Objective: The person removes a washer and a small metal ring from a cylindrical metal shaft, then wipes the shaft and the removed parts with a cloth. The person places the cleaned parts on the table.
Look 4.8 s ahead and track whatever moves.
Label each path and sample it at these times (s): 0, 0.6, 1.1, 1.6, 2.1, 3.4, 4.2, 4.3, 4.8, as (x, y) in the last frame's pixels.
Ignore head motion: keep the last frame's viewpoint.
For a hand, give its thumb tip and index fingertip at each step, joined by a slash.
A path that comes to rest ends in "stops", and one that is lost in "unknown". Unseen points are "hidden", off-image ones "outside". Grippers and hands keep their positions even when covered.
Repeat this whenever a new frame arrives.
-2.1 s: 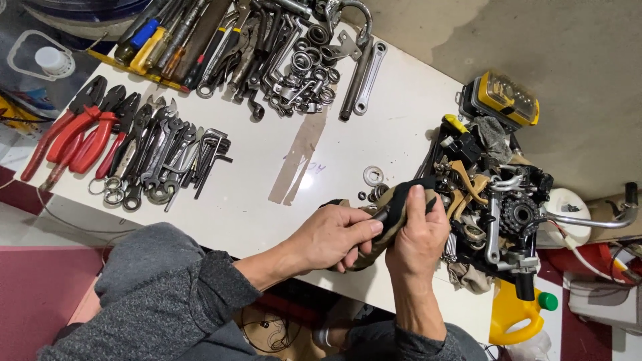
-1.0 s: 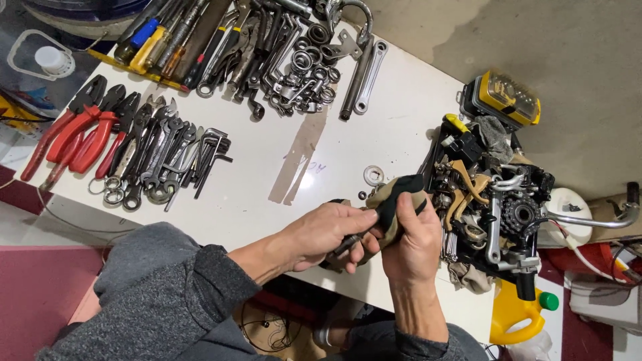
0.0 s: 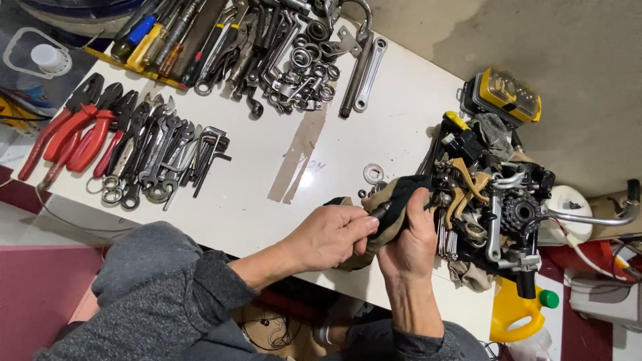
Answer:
dark cylindrical metal shaft: (378, 214) (367, 210) (377, 206) (372, 209) (379, 209) (386, 202) (402, 211) (399, 213) (370, 194)
black and tan striped cloth: (389, 213) (378, 217) (392, 219) (382, 213) (383, 215) (384, 214) (359, 254) (355, 252) (351, 232)
left hand: (373, 219)/(361, 249) (374, 217)/(360, 233) (368, 206)/(376, 223) (373, 209)/(366, 224) (368, 213)/(370, 231) (380, 218)/(379, 225) (352, 237)/(342, 240) (361, 246)/(347, 223) (367, 189)/(364, 179)
right hand: (426, 187)/(396, 195) (400, 192)/(387, 198) (444, 192)/(410, 182) (394, 197)/(392, 186) (400, 197)/(395, 197) (394, 199)/(382, 195) (421, 192)/(400, 213) (417, 190)/(398, 212) (357, 224)/(354, 219)

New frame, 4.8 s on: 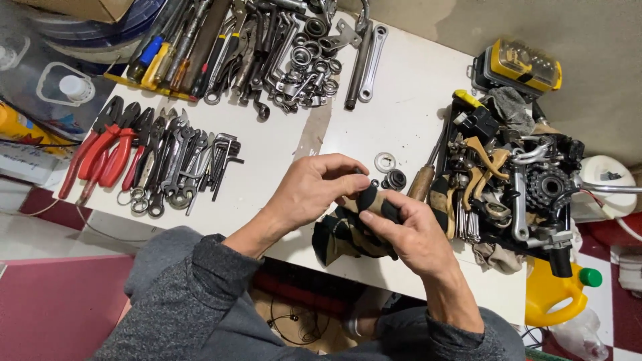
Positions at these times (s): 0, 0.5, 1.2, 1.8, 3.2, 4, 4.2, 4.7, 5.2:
dark cylindrical metal shaft: (373, 186) (361, 187) (371, 207) (363, 208) (377, 200) (369, 202) (379, 206) stops
black and tan striped cloth: (359, 226) (366, 225) (403, 218) (388, 206) (404, 204) (383, 206) (395, 203) stops
left hand: (369, 180)/(367, 171) (333, 156)/(333, 158) (349, 208)/(344, 222) (373, 216)/(371, 219) (369, 199)/(371, 225) (370, 204)/(371, 213) (380, 213)/(378, 218) (376, 209)/(374, 214) (376, 206)/(381, 218)
right hand: (363, 217)/(361, 212) (383, 210)/(379, 197) (437, 168)/(422, 168) (410, 184)/(390, 178) (445, 170)/(432, 166) (389, 191)/(392, 182) (411, 177)/(414, 172) stops

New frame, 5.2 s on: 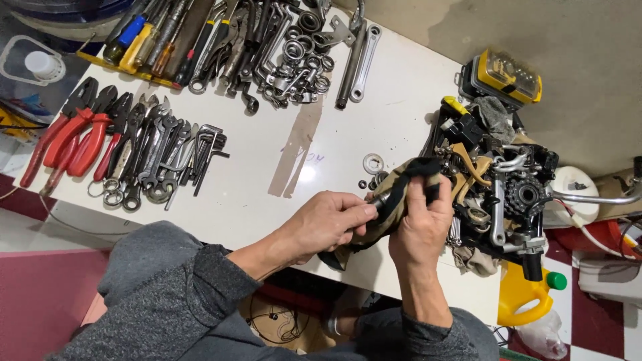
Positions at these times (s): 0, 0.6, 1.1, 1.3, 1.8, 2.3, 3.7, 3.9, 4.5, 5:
dark cylindrical metal shaft: (375, 204) (358, 213) (365, 193) (366, 188) (374, 195) (366, 198) (368, 200) (366, 204) stops
black and tan striped cloth: (389, 206) (384, 201) (393, 199) (393, 199) (389, 193) (381, 205) (379, 198) (382, 200) (388, 196) (388, 193)
left hand: (369, 206)/(372, 218) (359, 195)/(368, 210) (356, 188)/(368, 197) (358, 187)/(370, 192) (365, 195)/(375, 202) (363, 205)/(351, 206) (366, 205)/(359, 223) (365, 192)/(361, 214) (368, 191)/(369, 219) (366, 194)/(367, 222)
right hand: (409, 179)/(411, 177) (380, 191)/(398, 175) (434, 167)/(422, 167) (432, 172)/(414, 168) (408, 183)/(392, 170) (394, 185)/(382, 187) (395, 186)/(387, 192) (395, 190)/(384, 196) (398, 188)/(384, 182) (399, 186)/(388, 182)

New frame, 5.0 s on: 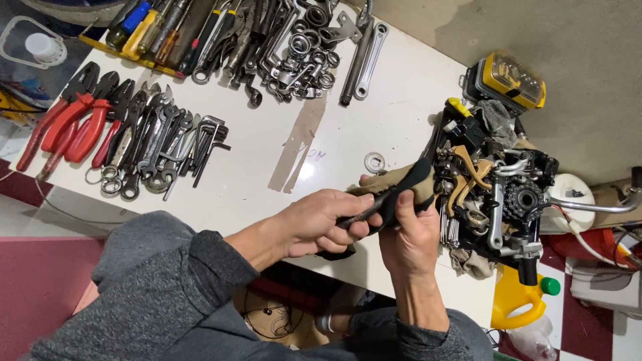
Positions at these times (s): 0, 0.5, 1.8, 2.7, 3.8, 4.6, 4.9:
dark cylindrical metal shaft: (376, 205) (371, 198) (361, 169) (366, 184) (367, 181) (365, 182) (365, 187)
black and tan striped cloth: (393, 193) (383, 196) (345, 167) (347, 181) (347, 201) (372, 197) (362, 192)
left hand: (372, 194)/(371, 221) (368, 200)/(355, 231) (349, 174)/(361, 192) (354, 186)/(371, 201) (346, 173)/(358, 191) (352, 169)/(357, 193) (354, 170)/(364, 194)
right hand: (405, 187)/(394, 182) (399, 190)/(388, 190) (355, 199)/(361, 172) (358, 188)/(354, 191) (349, 207)/(348, 204) (387, 185)/(388, 175) (373, 188)/(374, 180)

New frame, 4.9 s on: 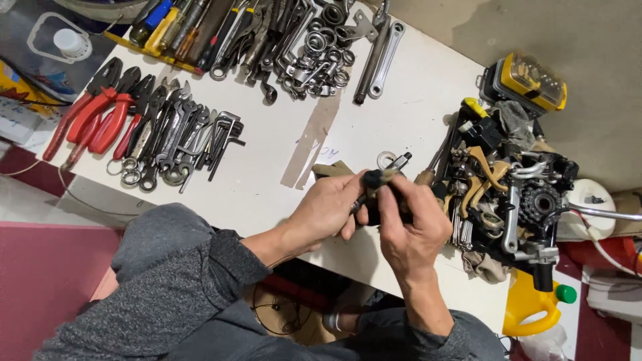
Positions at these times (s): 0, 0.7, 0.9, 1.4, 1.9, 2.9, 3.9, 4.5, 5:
dark cylindrical metal shaft: (375, 186) (382, 184) (380, 195) (391, 198) (391, 200) (401, 184) (410, 189) (412, 188) (406, 187)
black and tan striped cloth: (373, 191) (392, 180) (366, 170) (372, 174) (367, 174) (360, 178) (371, 171) (378, 177) (372, 177)
left hand: (365, 169)/(374, 193) (374, 173)/(377, 202) (375, 175)/(376, 206) (387, 187)/(381, 214) (384, 203)/(378, 225) (381, 206)/(364, 209) (388, 193)/(376, 215) (382, 194)/(373, 213) (381, 206)/(367, 210)
right hand: (383, 187)/(385, 178) (411, 184)/(413, 172) (401, 188)/(410, 184) (410, 191)/(415, 187) (414, 183)/(410, 180) (399, 184)/(404, 176) (416, 182)/(412, 172) (415, 182)/(415, 173) (404, 184)/(407, 177)

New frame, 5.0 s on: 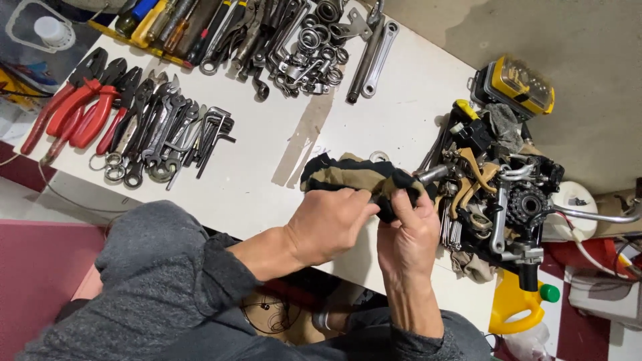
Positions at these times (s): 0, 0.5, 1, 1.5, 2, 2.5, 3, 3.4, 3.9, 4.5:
dark cylindrical metal shaft: (399, 189) (398, 191) (406, 186) (405, 193) (405, 186) (402, 191) (392, 188) (399, 197) (385, 207) (380, 213)
black and tan striped cloth: (365, 178) (371, 176) (360, 178) (382, 177) (367, 180) (373, 182) (376, 173) (380, 174) (385, 173) (384, 177)
left hand: (374, 208)/(360, 211) (367, 194)/(372, 215) (380, 200)/(357, 235) (379, 202)/(379, 226) (375, 202)/(368, 225) (379, 202)/(377, 216) (378, 204)/(377, 208) (380, 197)/(380, 221) (376, 206)/(377, 225) (375, 213)/(376, 225)
right hand: (397, 186)/(400, 179) (412, 188)/(416, 171) (398, 198)/(407, 186) (432, 187)/(420, 183) (397, 194)/(406, 182) (410, 185)/(420, 179) (416, 192)/(419, 178) (420, 195)/(422, 183) (433, 180)/(435, 175) (444, 178)/(440, 179)

